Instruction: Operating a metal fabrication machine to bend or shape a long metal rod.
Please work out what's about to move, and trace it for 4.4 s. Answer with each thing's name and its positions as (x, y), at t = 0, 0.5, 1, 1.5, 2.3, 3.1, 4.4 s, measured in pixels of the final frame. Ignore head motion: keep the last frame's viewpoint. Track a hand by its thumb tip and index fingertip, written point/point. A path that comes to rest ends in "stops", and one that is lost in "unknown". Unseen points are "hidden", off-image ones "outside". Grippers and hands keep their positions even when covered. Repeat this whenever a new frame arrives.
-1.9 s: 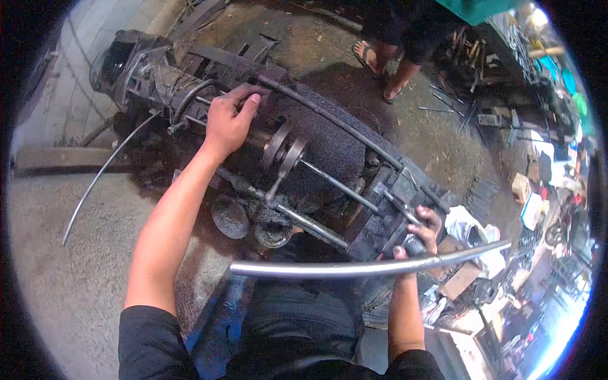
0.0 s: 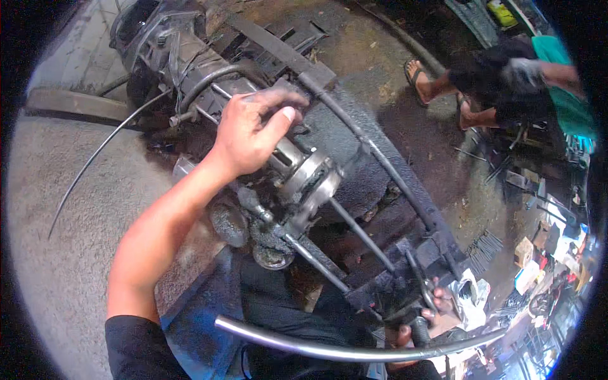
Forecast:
green-handled lever: hidden hidden hidden hidden (191, 201) (199, 195) (203, 190)
sliding vise with long steel T-handle: hidden hidden (363, 342) (392, 299) (401, 304) (398, 306) (397, 298)
left hand: (290, 114)/(297, 105) (282, 117)/(289, 105) (285, 108)/(292, 98) (293, 108)/(293, 88) (191, 213)/(188, 206) (195, 208)/(192, 197) (200, 199)/(202, 198)

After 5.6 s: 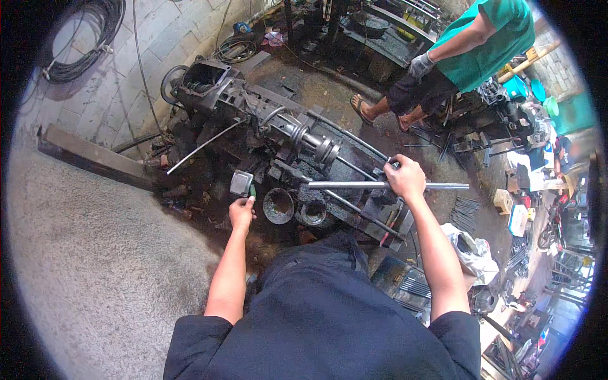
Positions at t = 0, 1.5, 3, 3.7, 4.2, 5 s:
left hand: (253, 198)/(252, 202) (266, 210)/(240, 197) (265, 209)/(243, 195) (263, 209)/(244, 196) (265, 212)/(249, 202) (267, 213)/(253, 207)

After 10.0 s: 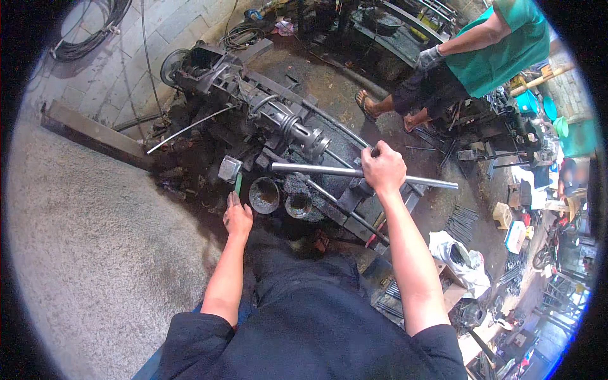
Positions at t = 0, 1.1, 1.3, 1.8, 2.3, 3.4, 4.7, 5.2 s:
green-handled lever: (237, 183) (247, 193) (247, 194) (243, 191) (242, 189) (239, 186) (241, 191) (241, 191)
left hand: (246, 205)/(234, 193) (249, 207)/(241, 198) (253, 207)/(249, 202) (252, 203)/(245, 199) (251, 200)/(245, 198) (238, 195)/(241, 200) (232, 196)/(229, 189) (184, 135)/(187, 129)
right hand: (369, 149)/(377, 154) (383, 150)/(391, 155) (384, 152)/(391, 155) (377, 147)/(383, 151) (372, 148)/(380, 153) (371, 150)/(378, 157) (369, 146)/(376, 149) (206, 125)/(204, 135)

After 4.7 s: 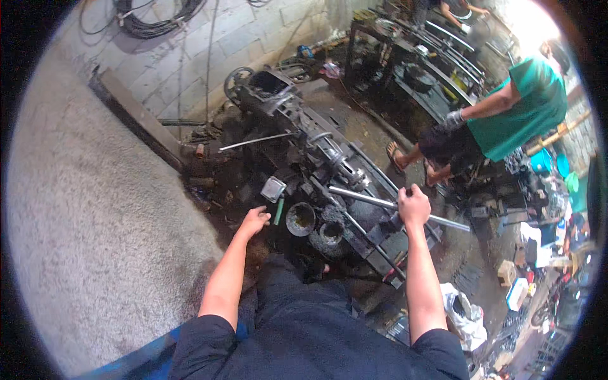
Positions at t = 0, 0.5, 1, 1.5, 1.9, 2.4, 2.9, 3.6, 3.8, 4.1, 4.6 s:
long thin metal rod: (257, 141) (256, 142) (264, 119) (262, 116) (281, 95) (280, 75) (293, 86) (295, 93) (295, 115) (283, 155) (274, 143)
left hand: (269, 213)/(266, 207) (249, 145)/(251, 141) (223, 102)/(216, 90) (254, 81)/(255, 71) (253, 84)/(255, 70) (254, 83)/(256, 66) (256, 82)/(263, 67) (252, 84)/(259, 74) (253, 83)/(259, 74) (253, 82)/(257, 74) (250, 86)/(253, 81)
right hand: (402, 189)/(406, 192) (270, 143)/(263, 151) (263, 116)/(262, 117) (260, 117)/(262, 118) (276, 101)/(280, 101) (279, 80)/(279, 82) (293, 92)/(299, 90) (296, 99)/(305, 104) (296, 133)/(299, 139) (269, 183)/(269, 187) (278, 150)/(274, 152)

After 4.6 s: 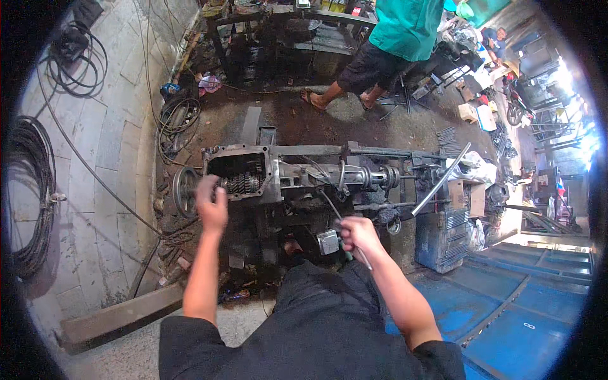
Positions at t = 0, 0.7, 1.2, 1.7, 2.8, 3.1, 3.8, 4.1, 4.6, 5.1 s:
long thin metal rod: (345, 226) (323, 244) (318, 243) stops
green-handled lever: (346, 250) (346, 250) (346, 250) (333, 251) (342, 243) (340, 244) (333, 240) stops
left hand: (221, 189)/(217, 180) (314, 231)/(316, 224) (332, 247)/(327, 245) (338, 252)/(333, 256) (344, 240)/(337, 239) (341, 244)/(335, 241) (333, 239)/(324, 239) stops
right hand: (342, 224)/(336, 228) (422, 169)/(420, 162) (426, 169)/(424, 162) (428, 166)/(427, 156) (429, 162)/(428, 155) (427, 164)/(427, 157) (428, 164)/(429, 162) unknown

